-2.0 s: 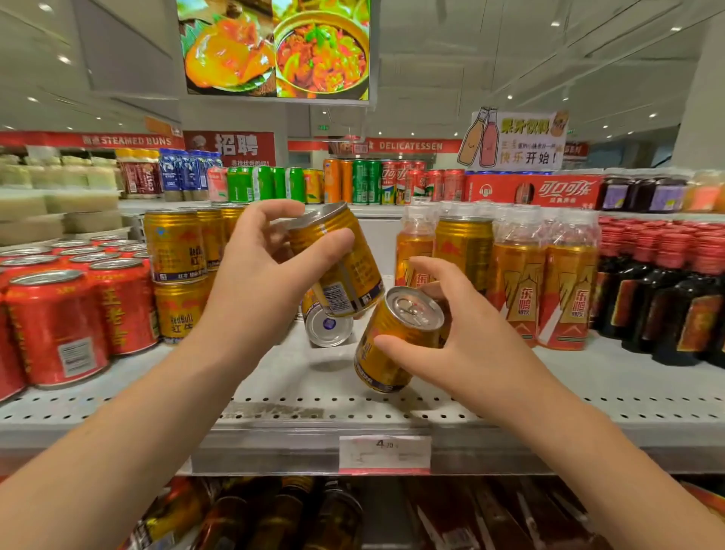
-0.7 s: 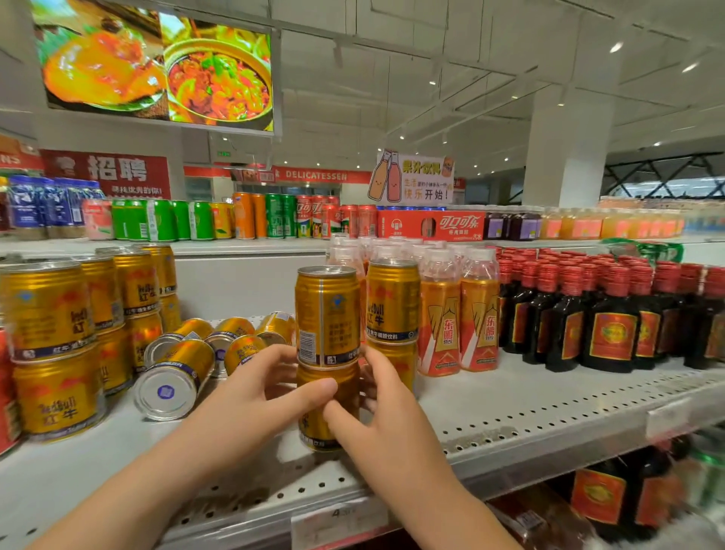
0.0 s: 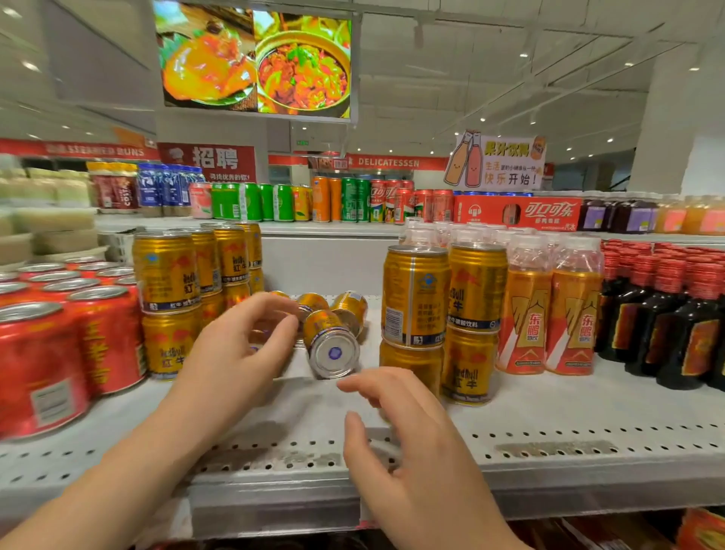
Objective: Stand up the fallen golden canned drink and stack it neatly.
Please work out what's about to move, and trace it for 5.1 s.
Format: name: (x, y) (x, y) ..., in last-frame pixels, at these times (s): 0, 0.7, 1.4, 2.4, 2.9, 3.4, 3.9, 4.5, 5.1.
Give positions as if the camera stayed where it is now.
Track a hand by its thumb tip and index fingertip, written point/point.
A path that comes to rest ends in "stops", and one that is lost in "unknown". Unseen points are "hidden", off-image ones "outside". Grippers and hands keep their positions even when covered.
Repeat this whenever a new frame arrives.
gold Red Bull can: (259, 337) (231, 332) (229, 355) (192, 337) (187, 319) (247, 281) (265, 285) (357, 280) (372, 281)
gold Red Bull can: (330, 342) (316, 337) (312, 349) (278, 323) (269, 352) (266, 366) (263, 369) (354, 357) (369, 350)
left hand: (297, 319)/(304, 310) (269, 358)/(267, 324) (268, 364)/(237, 343) (222, 323)/(200, 302) (212, 311)/(190, 285) (261, 272)/(248, 240) (281, 341)/(275, 306) (382, 326)/(366, 305) (283, 295)/(290, 271)
right hand: (345, 420)/(331, 382) (292, 358)/(318, 313) (276, 355)/(326, 324) (246, 353)/(282, 292) (225, 379)/(279, 305) (229, 383)/(265, 324) (244, 364)/(265, 317) (339, 386)/(380, 319) (282, 347)/(286, 292)

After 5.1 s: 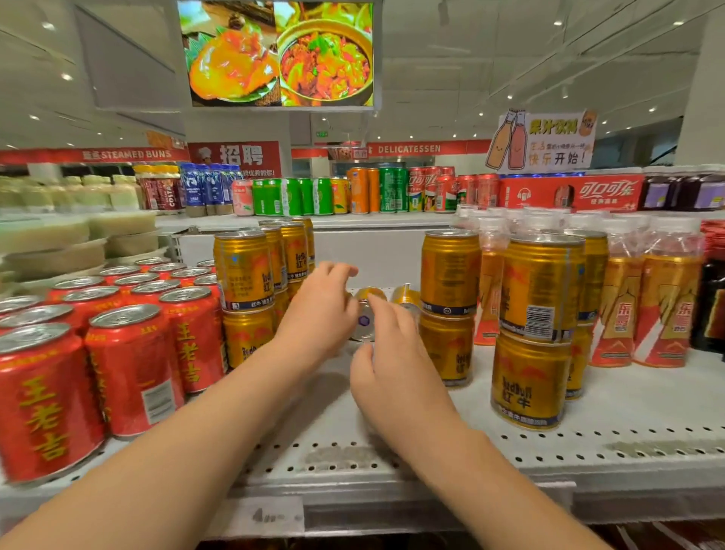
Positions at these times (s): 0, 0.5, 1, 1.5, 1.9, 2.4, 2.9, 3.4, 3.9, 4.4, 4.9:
gold Red Bull can: (317, 304) (310, 297) (323, 329) (289, 375) (247, 303) (224, 281) (249, 294) (327, 270) (353, 256) stops
gold Red Bull can: (366, 313) (355, 302) (358, 321) (353, 371) (335, 354) (253, 381) (263, 385) (335, 338) (357, 317) stops
gold Red Bull can: (406, 302) (406, 302) (406, 302) (406, 302) (406, 302) (406, 302) (406, 302) (406, 302) (406, 302) (414, 302) (420, 301)
left hand: (353, 291)/(356, 266) (335, 318)/(332, 282) (330, 356)/(324, 330) (318, 359)/(278, 373) (262, 303)/(244, 296) (248, 296)/(223, 269) (269, 316)/(255, 278) (342, 310)/(323, 270) (365, 290)/(340, 260) (409, 335)/(444, 298) (438, 310)/(429, 288)
right hand: (366, 344)/(364, 288) (341, 282)/(352, 293) (341, 321)/(362, 307) (329, 372)/(364, 346) (306, 367)/(336, 304) (213, 398)/(267, 324) (234, 392)/(266, 335) (320, 345)/(343, 311) (369, 367)/(373, 329) (404, 374)/(382, 375) (399, 377)/(378, 379)

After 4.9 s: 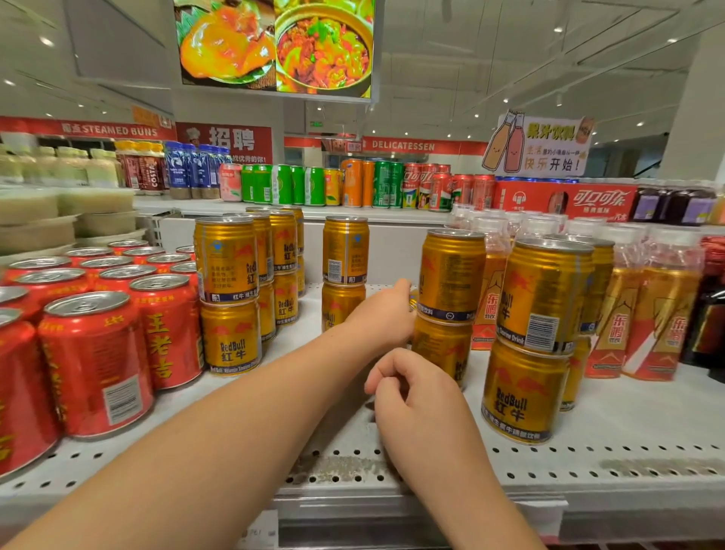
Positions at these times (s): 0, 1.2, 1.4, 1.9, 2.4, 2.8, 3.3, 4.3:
gold Red Bull can: (544, 295) (544, 295) (544, 295) (544, 295) (544, 295) (544, 295) (495, 295) (370, 269)
gold Red Bull can: (524, 390) (524, 390) (524, 390) (524, 390) (524, 390) (524, 390) (481, 384) (366, 345)
gold Red Bull can: (451, 276) (451, 276) (451, 276) (451, 276) (451, 276) (452, 274) (354, 275) (308, 265)
gold Red Bull can: (441, 349) (441, 349) (441, 349) (441, 349) (441, 349) (446, 359) (351, 359) (310, 347)
gold Red Bull can: (412, 302) (301, 332) (302, 335) (312, 328) (317, 318) (298, 308) (298, 308) hidden
left hand: (430, 311)/(421, 288) (326, 321)/(296, 282) (318, 315)/(303, 286) (320, 310)/(317, 289) (324, 304)/(316, 270) (495, 324)/(453, 290) (385, 325)/(365, 295) (318, 311)/(288, 289)
right hand: (388, 382)/(366, 384) (353, 374)/(354, 341) (346, 380)/(344, 346) (351, 387)/(340, 376) (451, 404)/(420, 398) (578, 370)/(579, 352) (485, 376)/(507, 339) (361, 332)/(375, 297)

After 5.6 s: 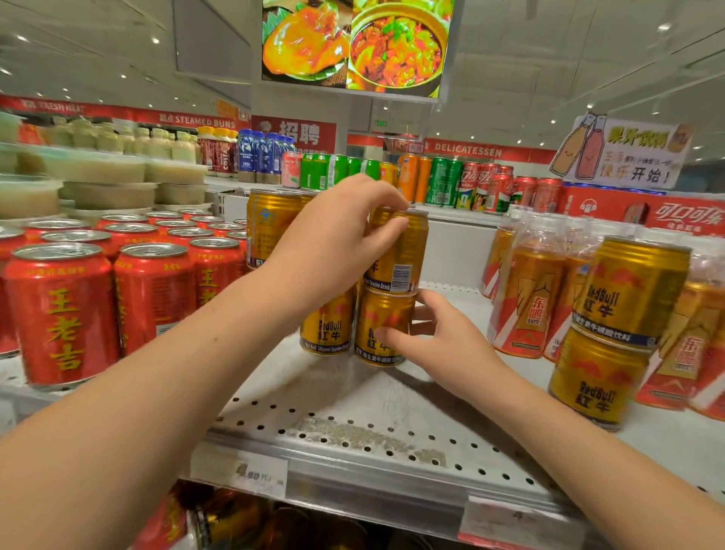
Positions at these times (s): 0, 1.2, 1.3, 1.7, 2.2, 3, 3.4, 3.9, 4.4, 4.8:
gold Red Bull can: (397, 253) (383, 237) stops
gold Red Bull can: hidden hidden (390, 207) (419, 238) (460, 256) (459, 260) (460, 266) (456, 263) (452, 258) (472, 270)
gold Red Bull can: hidden hidden hidden (415, 302) (444, 333) (440, 338) stops
left hand: (407, 213)/(408, 201) (386, 280)/(386, 288) (385, 278)/(384, 289) (382, 274)/(382, 286) (403, 241)/(414, 234) (463, 207)/(481, 207) (511, 211)/(469, 215) (510, 224)/(482, 224) (459, 209)/(478, 210) (542, 211)/(558, 186)
right hand: (375, 327)/(388, 291) (390, 289)/(407, 265) (386, 293)/(397, 268) (393, 288)/(403, 278) (439, 319)/(454, 294) (431, 330)/(445, 297) (419, 322)/(451, 296) (433, 332)/(452, 302) (439, 327)/(444, 298) (524, 363)/(514, 354)

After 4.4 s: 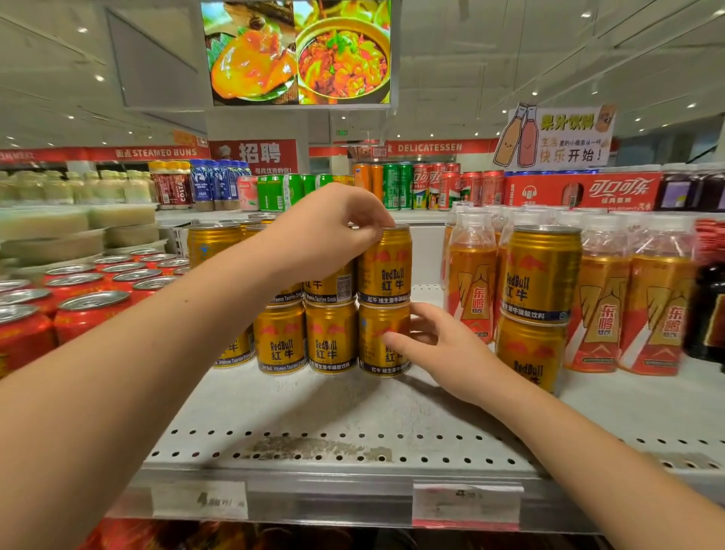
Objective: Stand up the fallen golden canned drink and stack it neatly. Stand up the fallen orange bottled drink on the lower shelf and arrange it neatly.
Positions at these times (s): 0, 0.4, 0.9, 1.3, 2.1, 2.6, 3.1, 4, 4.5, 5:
gold Red Bull can: (540, 273) (540, 273) (542, 273) (497, 269) (437, 263) stops
gold Red Bull can: (529, 353) (529, 353) (539, 358) (499, 350) (436, 336) (435, 335) stops
gold Red Bull can: (384, 265) (400, 275) (400, 275) (400, 275) (400, 275) (392, 268) (386, 262) (386, 262) (386, 262) hidden
orange drink bottle: hidden hidden hidden hidden hidden hidden hidden (621, 508) (621, 508) (637, 528)
left hand: (381, 221)/(400, 219) (448, 215)/(460, 190) (582, 241)/(571, 223) (535, 233)/(517, 221) (457, 240)/(448, 218) (408, 241)/(414, 218) (396, 353)/(393, 356) outside/(418, 517) outside outside/(666, 517)
right hand: (384, 331)/(390, 302) (455, 353)/(447, 346) (536, 363)/(535, 326) (493, 352)/(504, 321) (439, 351)/(451, 316) (441, 347)/(443, 307) (452, 386)/(458, 334) outside outside outside

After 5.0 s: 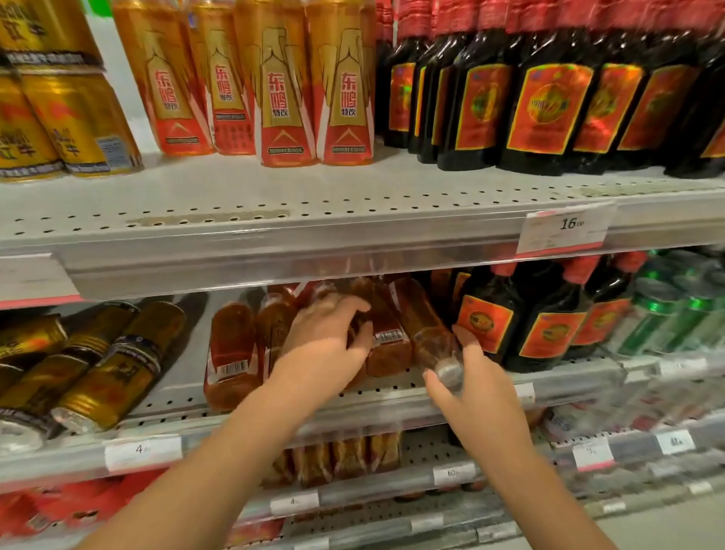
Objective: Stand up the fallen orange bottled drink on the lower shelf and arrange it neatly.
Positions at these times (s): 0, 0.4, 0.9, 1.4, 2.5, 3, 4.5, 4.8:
orange drink bottle: (426, 329) (418, 331) (432, 328) (426, 301) (416, 285) (412, 277) (383, 292) (383, 292)
orange drink bottle: (382, 329) (382, 329) (376, 329) (378, 302) (367, 283) (365, 279) (350, 289) (350, 289)
orange drink bottle: (343, 357) (343, 357) (343, 357) (343, 357) (343, 357) (343, 357) (349, 345) (358, 346)
left hand: (370, 321)/(369, 301) (386, 306)/(364, 288) (389, 281)/(369, 275) (390, 274)/(380, 252) (375, 292)/(369, 265) (373, 285)/(366, 266) (303, 304)/(288, 295) (314, 307)/(301, 295)
right hand: (425, 369)/(453, 342) (425, 374)/(444, 335) (429, 371)/(449, 324) (399, 302)/(432, 266) (398, 311)/(436, 280) (408, 300)/(437, 276) (316, 347)/(334, 342) (325, 330)/(353, 333)

